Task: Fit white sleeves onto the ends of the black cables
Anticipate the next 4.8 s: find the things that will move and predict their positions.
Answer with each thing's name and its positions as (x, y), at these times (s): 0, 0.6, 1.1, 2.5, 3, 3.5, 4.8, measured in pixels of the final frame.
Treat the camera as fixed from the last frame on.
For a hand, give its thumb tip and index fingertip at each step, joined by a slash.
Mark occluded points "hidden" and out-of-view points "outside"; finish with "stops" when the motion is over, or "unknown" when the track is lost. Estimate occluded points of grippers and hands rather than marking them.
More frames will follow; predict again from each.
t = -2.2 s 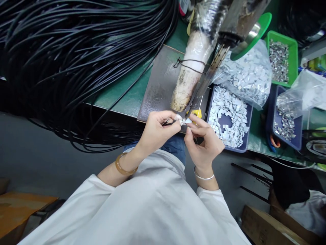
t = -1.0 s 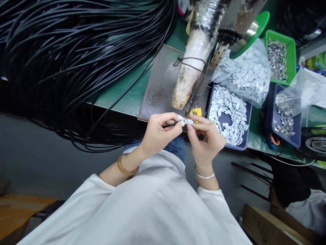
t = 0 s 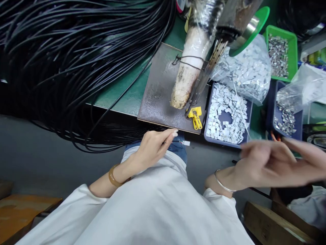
black cable: hidden (164, 121) (172, 124) (180, 129) (177, 131) (177, 128) (171, 123)
small white sleeve: hidden hidden (222, 118) (189, 123) (188, 122) (192, 122) (189, 121)
left hand: (175, 135)/(179, 137) (171, 125)/(169, 120) (183, 130)/(181, 129) (195, 134)/(185, 133) (185, 131)/(184, 134) (189, 131)/(186, 131) (183, 121)/(182, 127)

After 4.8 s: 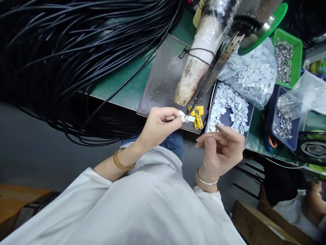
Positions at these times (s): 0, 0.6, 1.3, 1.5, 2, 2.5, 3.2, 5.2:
black cable: (172, 120) (175, 116) (173, 118) (173, 118) (173, 118) (173, 139) hidden hidden
small white sleeve: (191, 119) (194, 113) (192, 115) (193, 116) (192, 116) (189, 141) hidden hidden
thin solder wire: (213, 135) (191, 119) hidden hidden hidden hidden hidden hidden
left hand: (185, 120)/(183, 125) (187, 115)/(184, 123) (186, 116)/(184, 122) (186, 117)/(182, 124) (184, 118)/(185, 123) (180, 139)/(183, 137) (43, 26)/(52, 43) unknown
right hand: (209, 136)/(220, 129) (191, 123)/(193, 122) (190, 121)/(191, 121) (190, 122)/(193, 123) (189, 121)/(191, 123) (203, 135)/(206, 130) (95, 118)/(106, 90) unknown

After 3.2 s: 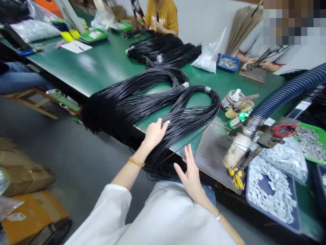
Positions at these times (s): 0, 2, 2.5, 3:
long bundle of black cables: hidden outside (109, 63) (185, 116)
right hand: (176, 164)/(182, 149) outside (92, 215)/(107, 210) (183, 110)/(185, 119)

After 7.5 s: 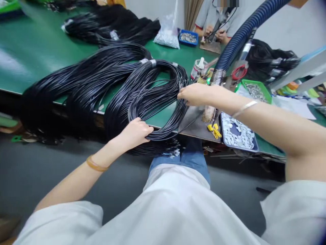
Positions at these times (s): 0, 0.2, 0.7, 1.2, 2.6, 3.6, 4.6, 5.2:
long bundle of black cables: (153, 102) (152, 100) (156, 99) (167, 103) (173, 115) stops
black cable: hidden hidden hidden hidden (206, 136) (205, 139) (203, 133) (202, 129)
small white sleeve: hidden hidden hidden hidden (230, 139) (214, 135) (214, 131) (213, 126)
thin solder wire: hidden hidden hidden hidden (225, 121) hidden hidden (215, 130)
left hand: (146, 136)/(146, 134) (136, 131)/(134, 129) (175, 121)/(168, 112) (170, 117)/(162, 121) (214, 136)/(210, 137) (215, 138)/(213, 140) (212, 133)/(211, 134) (211, 128)/(210, 131)
right hand: (183, 99)/(182, 101) (244, 101)/(234, 92) (219, 144)/(217, 144) (250, 126)/(247, 126) (231, 134)/(236, 138) (216, 138)/(216, 136) (218, 136)/(218, 134) (216, 133)/(216, 133)

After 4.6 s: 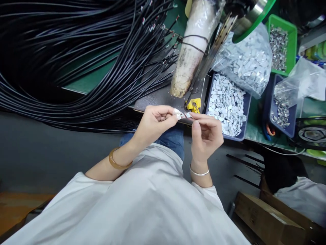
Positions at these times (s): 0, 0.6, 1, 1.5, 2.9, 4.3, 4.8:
black cable: (169, 117) (169, 110) (169, 111) (169, 112) (164, 137) hidden hidden
black cable: hidden hidden hidden hidden hidden (112, 66) (143, 108)
small white sleeve: (187, 115) (189, 106) (188, 107) (188, 109) (178, 139) hidden hidden
thin solder wire: hidden (189, 112) (189, 114) (189, 114) (234, 106) (225, 92) hidden
left hand: (183, 118)/(182, 120) (184, 108)/(181, 114) (184, 108)/(180, 114) (181, 111)/(181, 116) (171, 138)/(176, 140) (140, 81)/(136, 78) (144, 113)/(157, 111)
right hand: (193, 124)/(193, 121) (190, 119)/(190, 119) (189, 119)/(189, 121) (188, 119)/(188, 119) (198, 121)/(203, 123) (234, 118)/(237, 122) unknown

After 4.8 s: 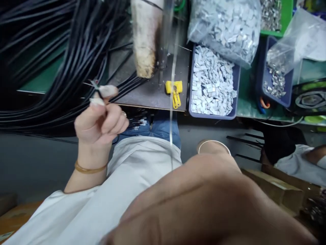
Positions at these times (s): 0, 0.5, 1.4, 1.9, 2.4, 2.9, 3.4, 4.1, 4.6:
black cable: (100, 95) (147, 116) (154, 113) (153, 114) (154, 113) (154, 116) (152, 112) (147, 102) (146, 94)
small white sleeve: hidden hidden (167, 100) (168, 101) (167, 101) (169, 100) (178, 106) (167, 96) (168, 87)
thin solder wire: hidden hidden hidden hidden hidden hidden (183, 113) (165, 105) (167, 96)
left hand: (106, 103)/(120, 97) (154, 118)/(156, 114) (167, 109)/(165, 111) (168, 109)/(166, 116) (163, 107)/(166, 110) (167, 112)/(167, 117) (169, 114)/(162, 114) (165, 99)/(160, 105) (163, 91)/(158, 99)

